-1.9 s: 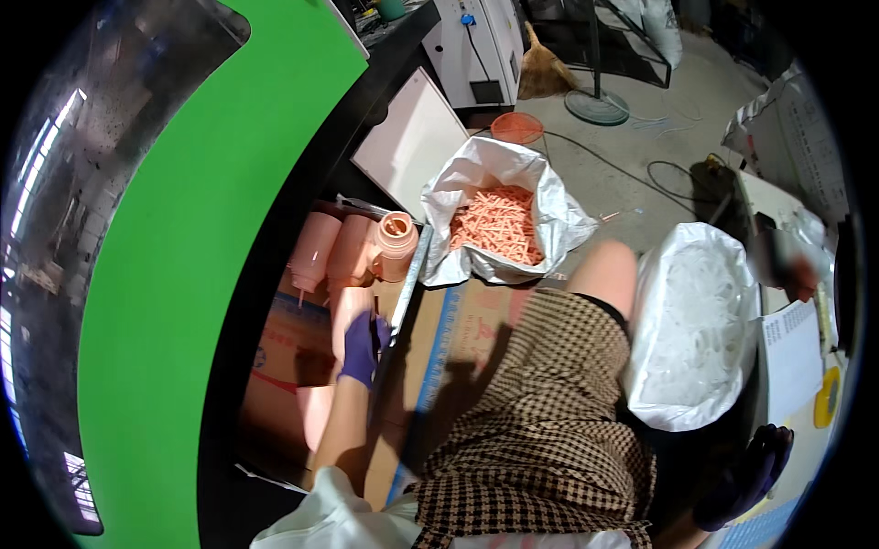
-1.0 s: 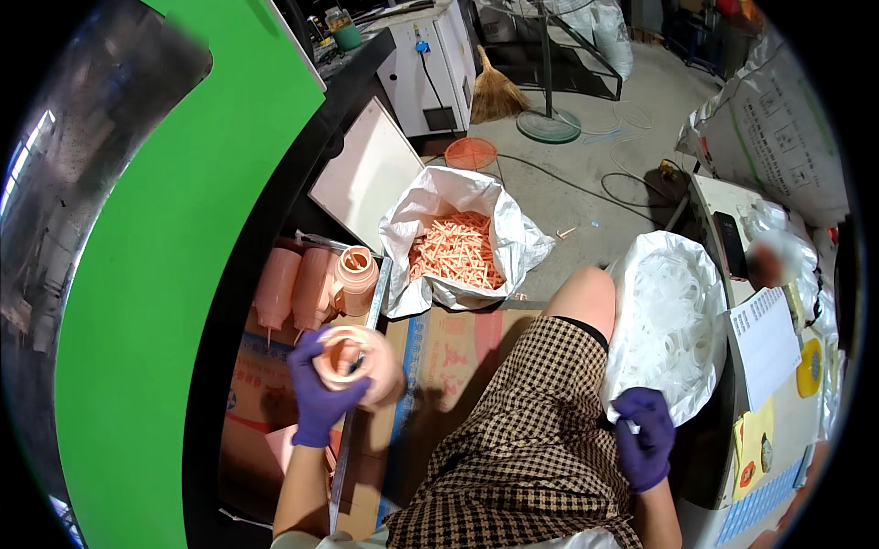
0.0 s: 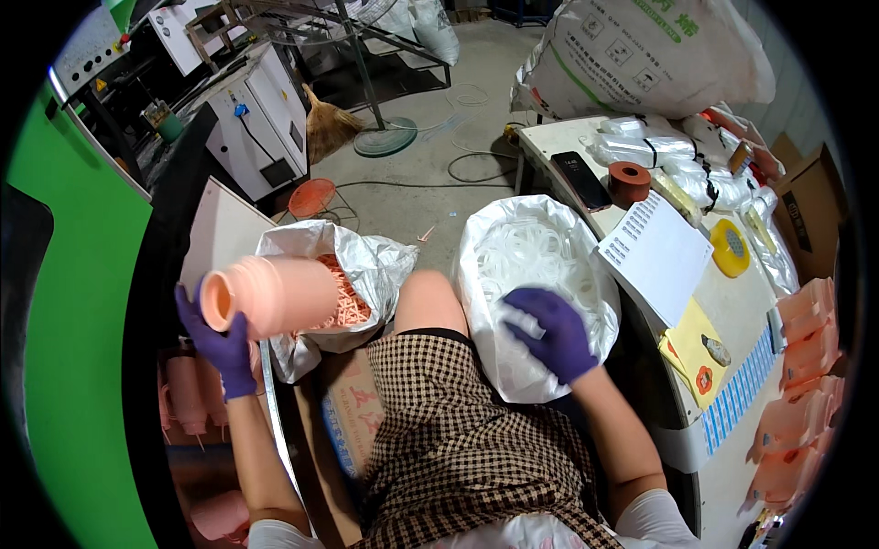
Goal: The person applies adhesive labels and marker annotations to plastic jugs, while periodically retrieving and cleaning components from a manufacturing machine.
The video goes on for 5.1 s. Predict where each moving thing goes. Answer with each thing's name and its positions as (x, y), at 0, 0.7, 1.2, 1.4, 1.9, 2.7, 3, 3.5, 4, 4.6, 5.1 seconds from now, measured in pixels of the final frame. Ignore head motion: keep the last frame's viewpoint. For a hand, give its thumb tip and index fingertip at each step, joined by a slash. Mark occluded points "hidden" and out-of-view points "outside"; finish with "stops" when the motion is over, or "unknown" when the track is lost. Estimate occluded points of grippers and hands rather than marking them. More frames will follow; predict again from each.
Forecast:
pink plastic jug: (272, 295) (511, 349) (515, 352) (532, 355) (538, 349) (530, 354) (525, 365) (530, 369) (540, 366) (473, 403) (526, 396)
translucent white sealing ring: hidden hidden (593, 313) (611, 358) hidden hidden hidden hidden hidden hidden hidden
small blue label: hidden hidden hidden hidden hidden hidden hidden (603, 350) (558, 317) (520, 474) hidden
left hand: (239, 309)/(183, 285) (518, 395)/(516, 352) (531, 391)/(516, 317) (547, 388)/(543, 323) (548, 405)/(558, 344) (508, 455)/(522, 441) (498, 459)/(520, 454) (507, 457)/(538, 467) (500, 463)/(531, 466) (446, 294)/(447, 301) (514, 317)/(528, 307)
right hand: (507, 331)/(503, 305) (565, 305)/(566, 291) (581, 332)/(591, 327) (592, 382)/(603, 367) (529, 396)/(526, 382) (704, 432)/(721, 419) (701, 427)/(710, 423) (607, 353)/(612, 347) (557, 312)/(577, 285) (713, 374)/(724, 363) (708, 375)/(714, 372)

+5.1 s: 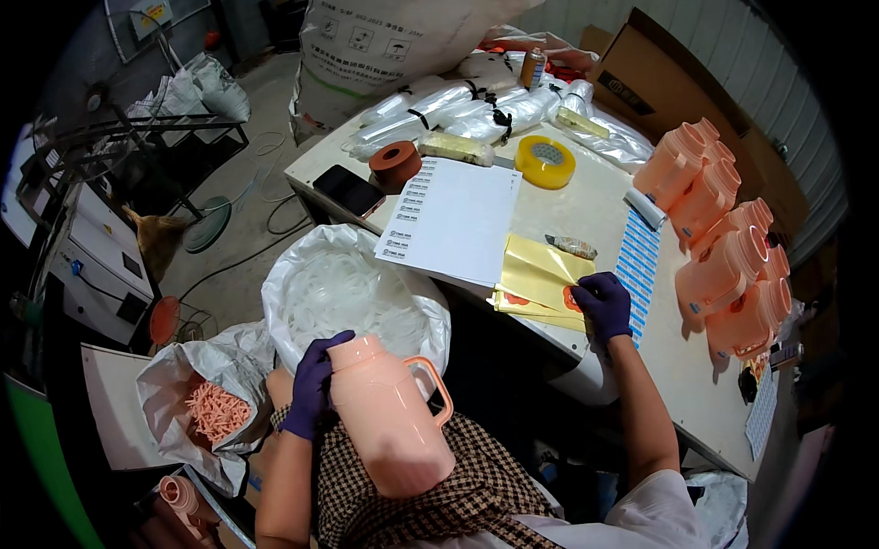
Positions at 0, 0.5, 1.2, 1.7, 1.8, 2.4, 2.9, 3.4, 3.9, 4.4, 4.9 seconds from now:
pink plastic jug: (389, 416) (393, 413) (381, 414) (372, 403) (370, 403) (358, 361) (356, 361) (378, 404) (379, 422) stops
yellow sticker backing sheet: (544, 274) (570, 319) (554, 330) (554, 330) (554, 330) (554, 330) (554, 330) (554, 330) hidden hidden hidden
orange flower sticker: hidden hidden hidden hidden hidden hidden (756, 414) (732, 348) (405, 408) (399, 423) (401, 429)
left hand: (334, 357)/(345, 340) (346, 348)/(355, 338) (324, 354)/(330, 342) (317, 348)/(327, 344) (316, 347)/(325, 342) (327, 316)/(328, 313) (337, 303)/(336, 300) (333, 333)/(336, 329) (332, 365)/(326, 353) (335, 358)/(332, 348) (335, 354)/(325, 356)
right hand: (576, 292)/(583, 286) (641, 274)/(614, 290) (645, 332)/(650, 315) (713, 408)/(724, 404) (709, 404)/(721, 399) (743, 391)/(763, 395) (753, 413)/(757, 415) (727, 357)/(739, 340) (421, 400)/(421, 392) (414, 418)/(415, 409) (446, 390)/(459, 380)

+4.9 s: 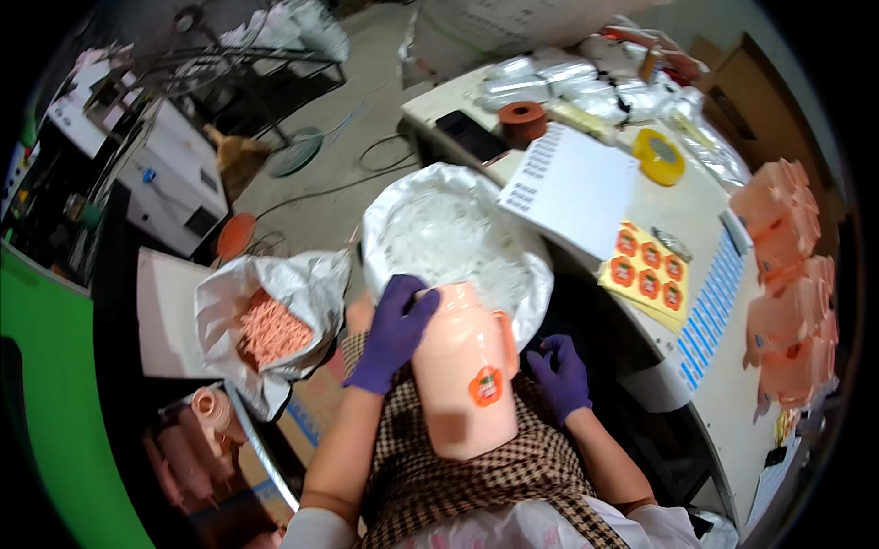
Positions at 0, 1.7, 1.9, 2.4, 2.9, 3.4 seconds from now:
pink plastic jug: (464, 373) (476, 371) (465, 373) (490, 368) (489, 371) (482, 373)
small tape-wrapped knife: (672, 243) hidden (585, 165) (535, 362) (521, 359) (560, 348)
orange flower sticker: (485, 387) hidden (506, 374) hidden hidden hidden
clear label with black text: hidden hidden hidden (508, 350) (490, 352) (481, 357)
left hand: (435, 297)/(423, 297) (478, 295)/(471, 275) (452, 302)/(453, 272) (496, 278)/(502, 268) (493, 285)/(502, 272) (476, 357)/(484, 273)
right hand: (530, 358)/(543, 351) (547, 189)/(545, 180) (591, 188)/(588, 164) (531, 380)/(523, 354) (520, 375)/(505, 353) (565, 366)/(538, 339)

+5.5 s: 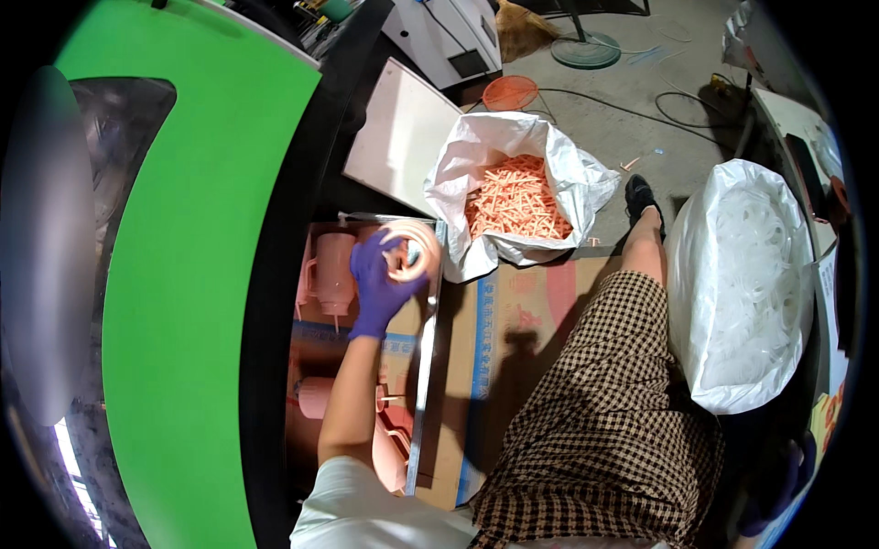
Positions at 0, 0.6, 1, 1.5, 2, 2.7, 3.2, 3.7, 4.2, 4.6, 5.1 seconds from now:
pink plastic jug: (407, 253) (569, 341) (588, 324) (492, 182) (575, 336) (587, 319) (590, 319) (667, 289) (698, 341) (703, 351) (725, 359)
small blue label: hidden hidden hidden hidden hidden hidden hidden hidden hidden (773, 339) (775, 304)
left hand: (426, 271)/(398, 238) (600, 367)/(587, 316) (623, 397)/(645, 365) (488, 211)/(337, 143) (592, 381)/(584, 300) (637, 394)/(659, 323) (635, 401)/(666, 340) (626, 436)/(664, 434) (652, 441)/(668, 473) (660, 440)/(677, 479) (647, 435)/(676, 453)
right hand: (774, 468)/(797, 441) (613, 420)/(620, 397) (599, 387)/(609, 372) (756, 291)/(765, 278) (731, 342)/(741, 349) (612, 386)/(612, 359) (618, 386)/(616, 367) (767, 492)/(784, 485) unknown

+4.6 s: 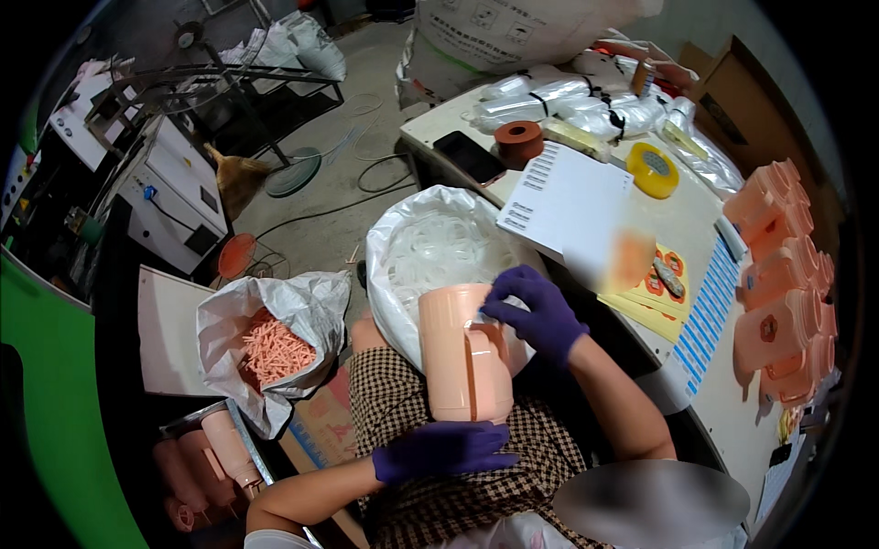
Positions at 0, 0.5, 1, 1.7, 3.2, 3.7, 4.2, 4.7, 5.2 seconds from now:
pink plastic jug: (464, 357) (468, 353) (450, 388) (485, 381) (475, 375) (476, 373) (482, 390) stops
small tape-wrapped knife: (668, 277) (668, 277) (668, 277) hidden hidden hidden hidden hidden (618, 202)
orange flower sticker: hidden hidden hidden hidden (502, 375) (495, 387) (494, 386) (495, 390) (504, 397)
small blue label: (481, 313) (473, 286) hidden hidden hidden hidden hidden hidden hidden
left hand: (472, 440)/(516, 450) (442, 449)/(472, 444) (407, 323)/(417, 315) (619, 329)/(635, 294) (507, 476)/(527, 462) (485, 468)/(497, 454) (483, 334)/(491, 300) (511, 272)/(532, 246) (451, 324)/(458, 305)
right hand: (489, 313)/(498, 305) (472, 276)/(473, 238) (632, 312)/(637, 288) (638, 292)/(641, 275) (521, 410)/(516, 388) (512, 424)/(507, 400) (600, 302)/(603, 278) (542, 205)/(544, 205) (620, 211)/(613, 193)

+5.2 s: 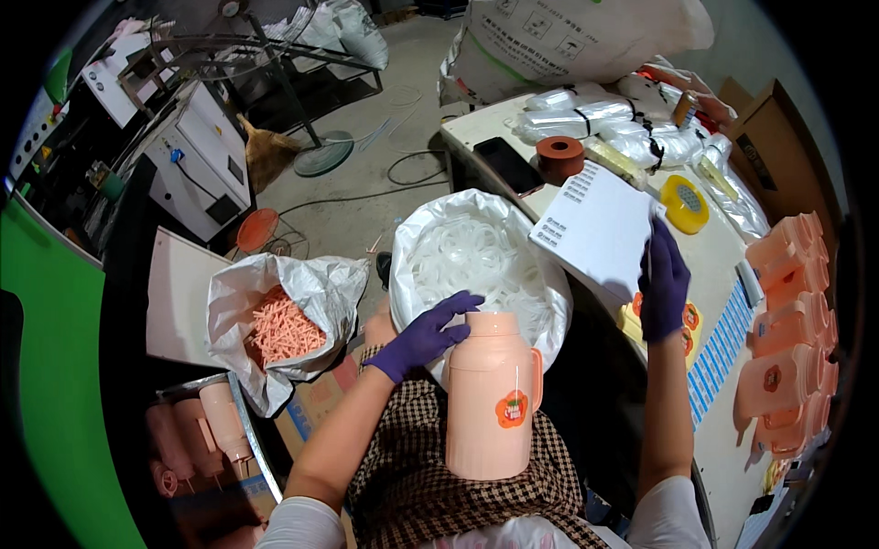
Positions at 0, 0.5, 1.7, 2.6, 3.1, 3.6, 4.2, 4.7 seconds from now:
pink plastic jug: (490, 395) (511, 396) (518, 401) (756, 420) hidden hidden hidden (760, 439)
pink plastic jug: (225, 421) (225, 421) (225, 421) (225, 421) (225, 421) (226, 412) (287, 446) (317, 418)
small tape-wrapped knife: (651, 233) (557, 399) hidden (701, 322) stops
orange flower sticker: (512, 409) hidden hidden (743, 412) hidden hidden hidden (767, 424)
clear label with black text: hidden (520, 383) (501, 401) hidden hidden hidden hidden hidden
left hand: (471, 330)/(480, 311) (520, 303)/(518, 308) (505, 375)/(508, 318) (509, 358)/(512, 346) (267, 452)/(268, 447) (226, 439)/(240, 433) (359, 474)/(342, 440) (405, 460)/(415, 406)
right hand: (651, 242)/(646, 223) (543, 411)/(536, 388) (634, 370)/(639, 333) (741, 454)/(749, 452) unknown

